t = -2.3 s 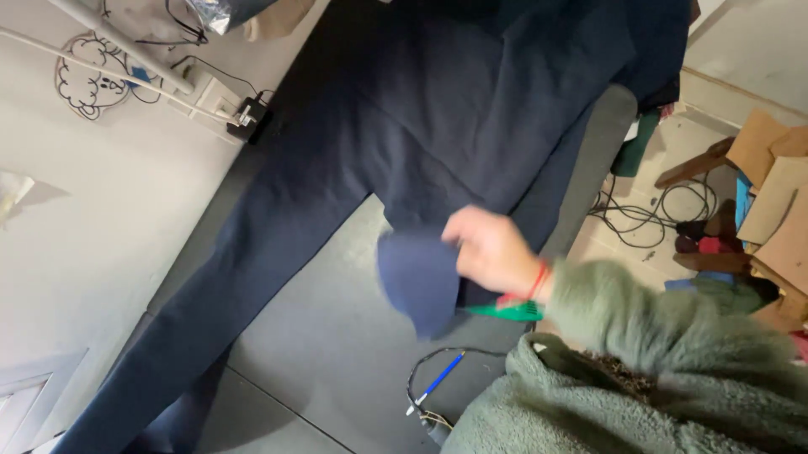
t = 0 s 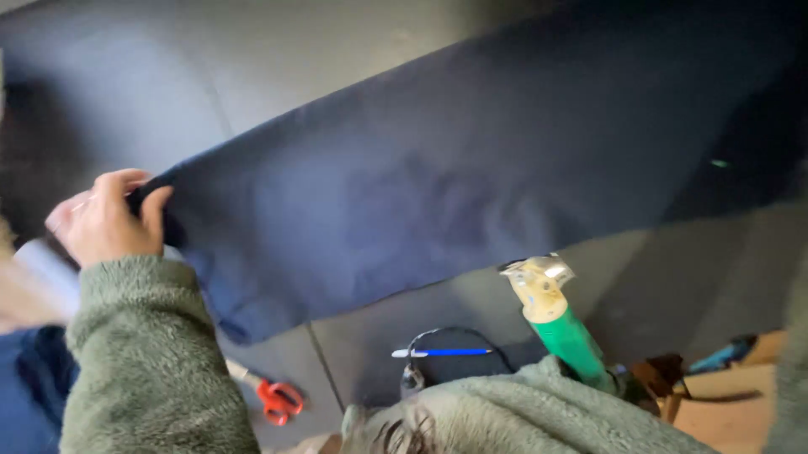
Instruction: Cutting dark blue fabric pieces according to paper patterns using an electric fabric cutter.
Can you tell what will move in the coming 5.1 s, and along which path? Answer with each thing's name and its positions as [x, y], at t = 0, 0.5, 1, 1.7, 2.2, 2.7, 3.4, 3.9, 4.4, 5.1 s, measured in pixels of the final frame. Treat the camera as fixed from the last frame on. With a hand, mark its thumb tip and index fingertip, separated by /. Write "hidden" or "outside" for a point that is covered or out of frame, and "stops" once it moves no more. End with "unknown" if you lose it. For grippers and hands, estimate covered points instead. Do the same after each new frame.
large dark blue fabric sheet: [480, 170] [371, 100] stops
folded stack of dark blue fabric: [32, 385] [32, 385] [32, 385] [95, 391] outside [17, 254] hidden hidden hidden hidden
small dark blue fabric pieces: hidden [197, 406] [197, 406] [197, 406] [197, 406] [197, 406] [102, 374] [164, 424] [281, 369] [248, 400]
pink measuring tape: hidden [136, 323] [136, 323] [136, 323] [136, 323] [136, 323] [136, 323] [136, 323] [136, 323] [108, 299]
left hand: [145, 204]/[128, 188] [333, 238]/[287, 212] [248, 339]/[230, 330] outside outside outside [106, 376]/[87, 386] outside/[171, 443] [145, 444]/[144, 432] [90, 386]/[80, 378]

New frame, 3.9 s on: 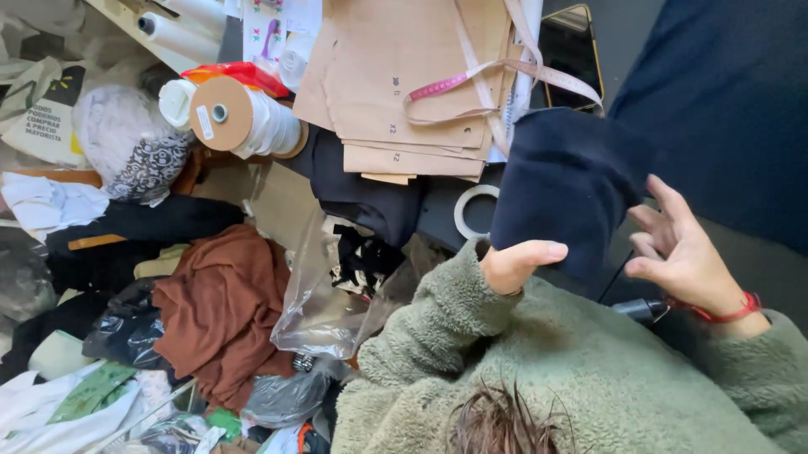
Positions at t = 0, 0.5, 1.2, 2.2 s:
small dark blue fabric pieces: [568, 189] [524, 236] [514, 233] [514, 233]
brown paper pattern sheets: [404, 69] [404, 69] [397, 34] [417, 43]
single brown paper pattern: hidden hidden [364, 89] [373, 65]
pink measuring tape: [499, 76] [499, 76] [497, 55] [487, 51]
left hand: [550, 250]/[558, 207] [416, 186]/[406, 176] [430, 105]/[425, 91] [403, 101]/[391, 96]
right hand: [629, 268]/[638, 189] [569, 280]/[571, 262] [455, 121]/[451, 88] [475, 87]/[470, 75]

